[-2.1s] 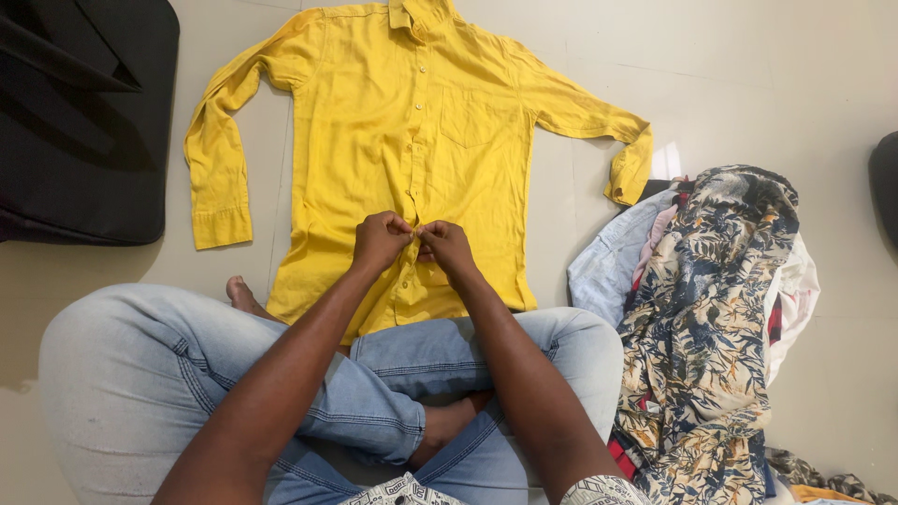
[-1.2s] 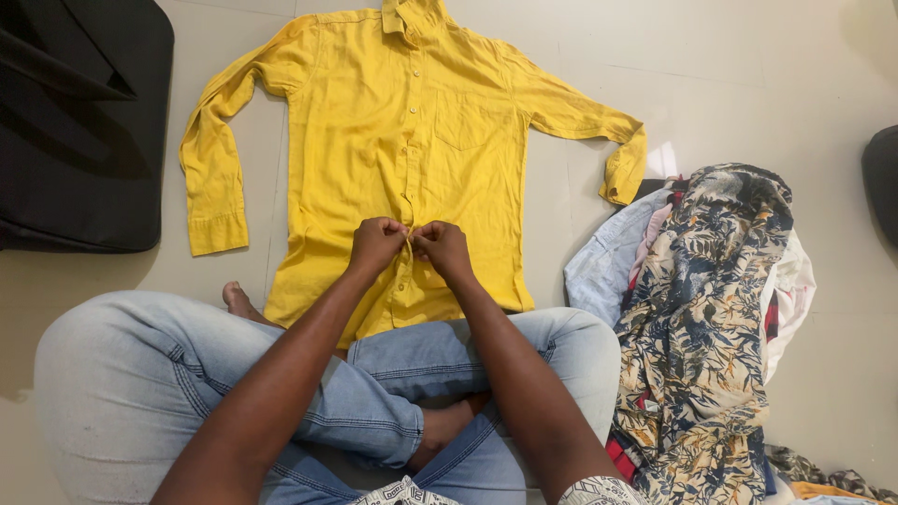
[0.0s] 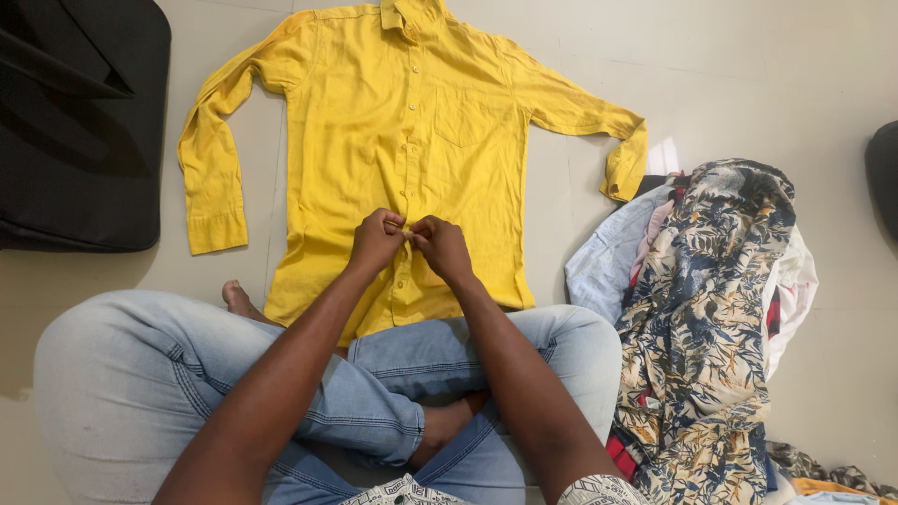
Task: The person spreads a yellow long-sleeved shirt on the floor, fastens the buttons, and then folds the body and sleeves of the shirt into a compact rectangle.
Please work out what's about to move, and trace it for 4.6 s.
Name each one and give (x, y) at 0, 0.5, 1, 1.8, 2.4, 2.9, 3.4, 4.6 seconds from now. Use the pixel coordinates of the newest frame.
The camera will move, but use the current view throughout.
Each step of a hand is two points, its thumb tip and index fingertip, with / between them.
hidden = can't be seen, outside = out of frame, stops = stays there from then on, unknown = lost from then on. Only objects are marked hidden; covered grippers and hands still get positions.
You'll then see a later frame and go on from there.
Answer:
yellow long-sleeved shirt: (406, 164) (405, 163) (406, 164) (400, 180) (402, 188) (396, 180) (394, 187) (401, 189)
left hand: (406, 234)/(399, 222) (403, 234)/(397, 221) (409, 257)/(393, 238) (411, 297)/(370, 235) (405, 285)/(361, 218) (408, 269)/(370, 198) (383, 225)/(378, 214) (397, 244)/(394, 239)
right hand: (413, 235)/(415, 230) (413, 236)/(414, 230) (416, 253)/(419, 229) (433, 284)/(456, 220) (430, 271)/(463, 205) (425, 241)/(446, 198) (402, 239)/(398, 226) (417, 242)/(422, 243)

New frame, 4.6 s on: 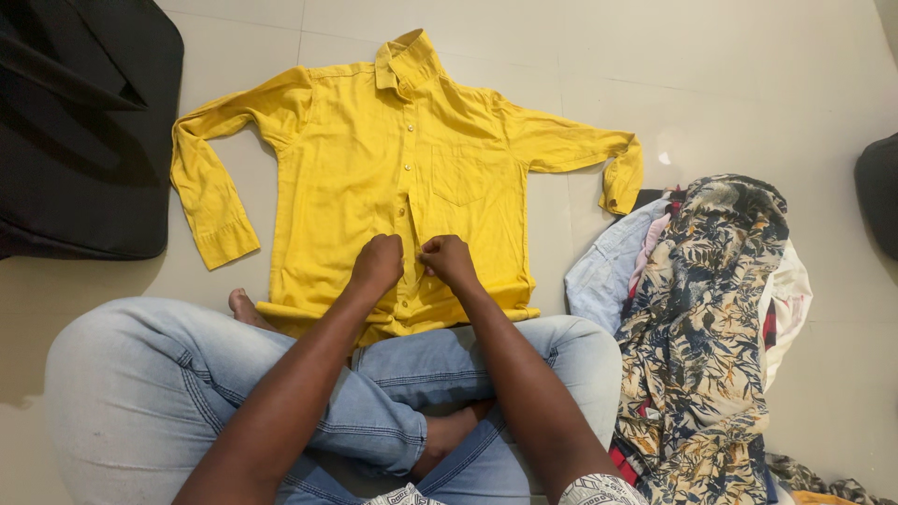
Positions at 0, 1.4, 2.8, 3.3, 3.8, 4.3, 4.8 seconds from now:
right hand: (420, 255)/(424, 256) (423, 250)/(420, 246) (421, 256)/(422, 246) (419, 248)/(422, 238) stops

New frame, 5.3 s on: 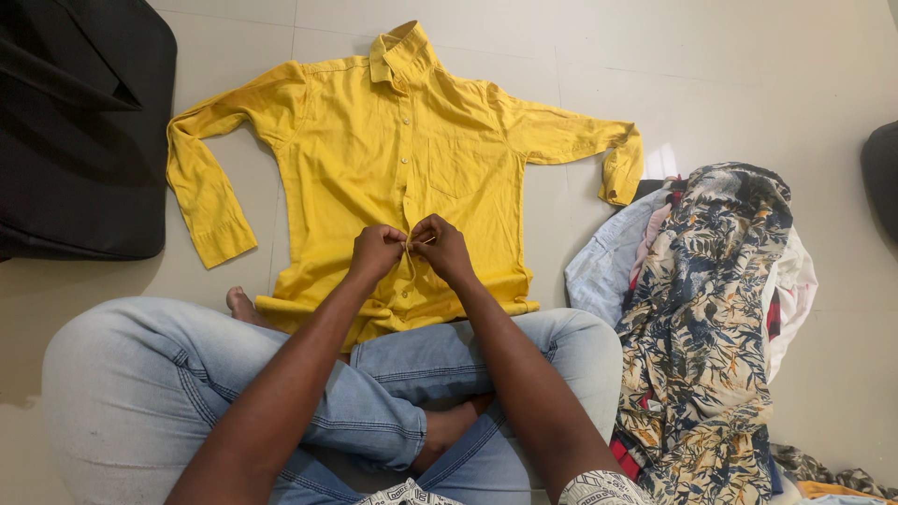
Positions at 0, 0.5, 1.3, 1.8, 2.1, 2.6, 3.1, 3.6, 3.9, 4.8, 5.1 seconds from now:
yellow long-sleeved shirt: (401, 198) (400, 198) (400, 197) (400, 222) stops
left hand: (405, 242)/(404, 242) (403, 239)/(399, 242) (399, 248)/(392, 238) (397, 302)/(364, 248) (402, 281)/(361, 224) (391, 260)/(364, 224) (396, 247)/(390, 247) (398, 255)/(393, 249) (396, 252)/(393, 249) (401, 247)/(389, 238) (401, 248)/(389, 238)
right hand: (413, 244)/(417, 234) (409, 247)/(413, 239) (416, 246)/(415, 235) (442, 295)/(467, 237) (432, 268)/(462, 215) (425, 252)/(438, 233) (400, 249)/(405, 245) (414, 244)/(416, 238) (415, 246)/(417, 236) (406, 248)/(405, 246) (407, 250)/(403, 244)

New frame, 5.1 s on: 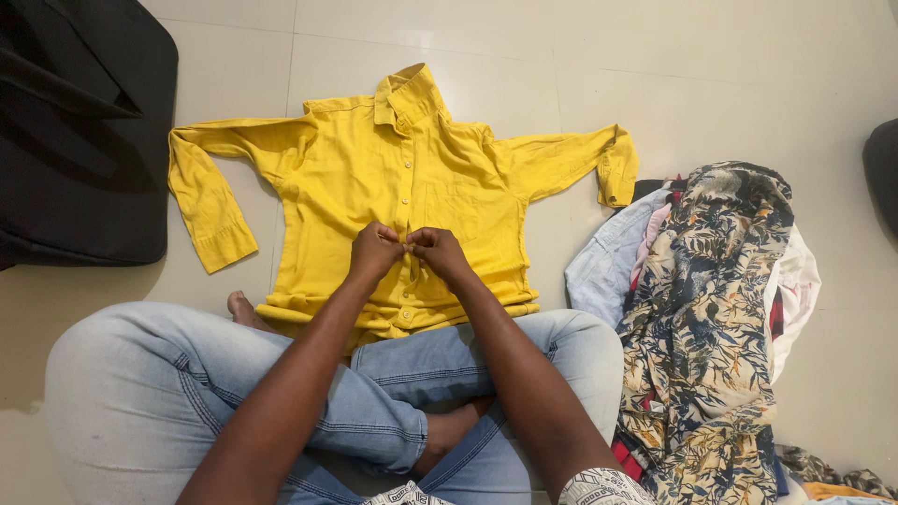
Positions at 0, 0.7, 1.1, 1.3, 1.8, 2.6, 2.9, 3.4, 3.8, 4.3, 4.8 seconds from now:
right hand: (411, 249)/(407, 243) (411, 246)/(408, 242) (405, 238)/(414, 247) (406, 238)/(413, 250) (408, 238)/(411, 248) (410, 239)/(414, 246) (412, 239)/(416, 243) (418, 242)/(418, 233) (415, 245)/(423, 228) stops

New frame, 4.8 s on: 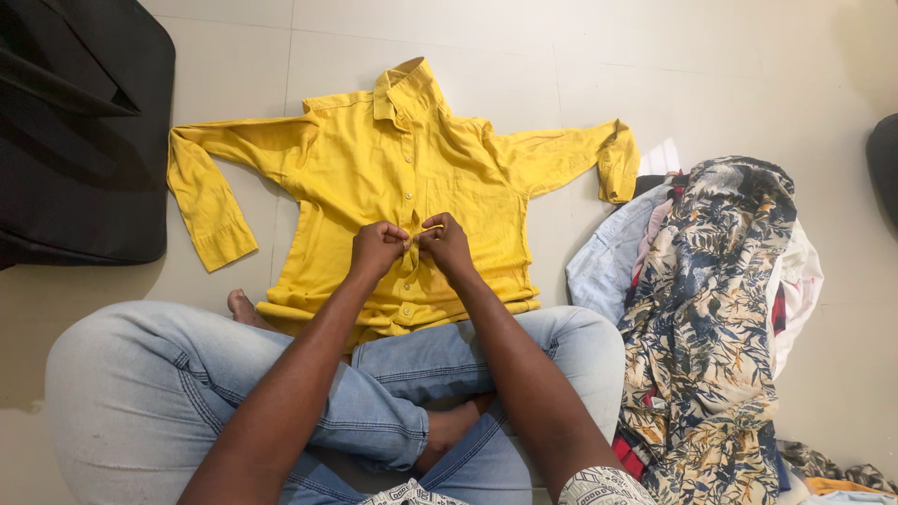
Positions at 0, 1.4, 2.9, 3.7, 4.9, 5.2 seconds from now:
yellow long-sleeved shirt: (407, 219) (408, 219) (405, 219) (405, 219) (402, 234) (398, 239)
left hand: (407, 243)/(404, 239) (406, 243)/(403, 240) (405, 235)/(401, 238) (403, 238)/(399, 232) (405, 280)/(361, 226) (407, 297)/(362, 236)
right hand: (418, 238)/(426, 228) (419, 235)/(423, 227) (410, 242)/(414, 235) (412, 242)/(412, 235) (447, 261)/(480, 217) (427, 277)/(462, 212)

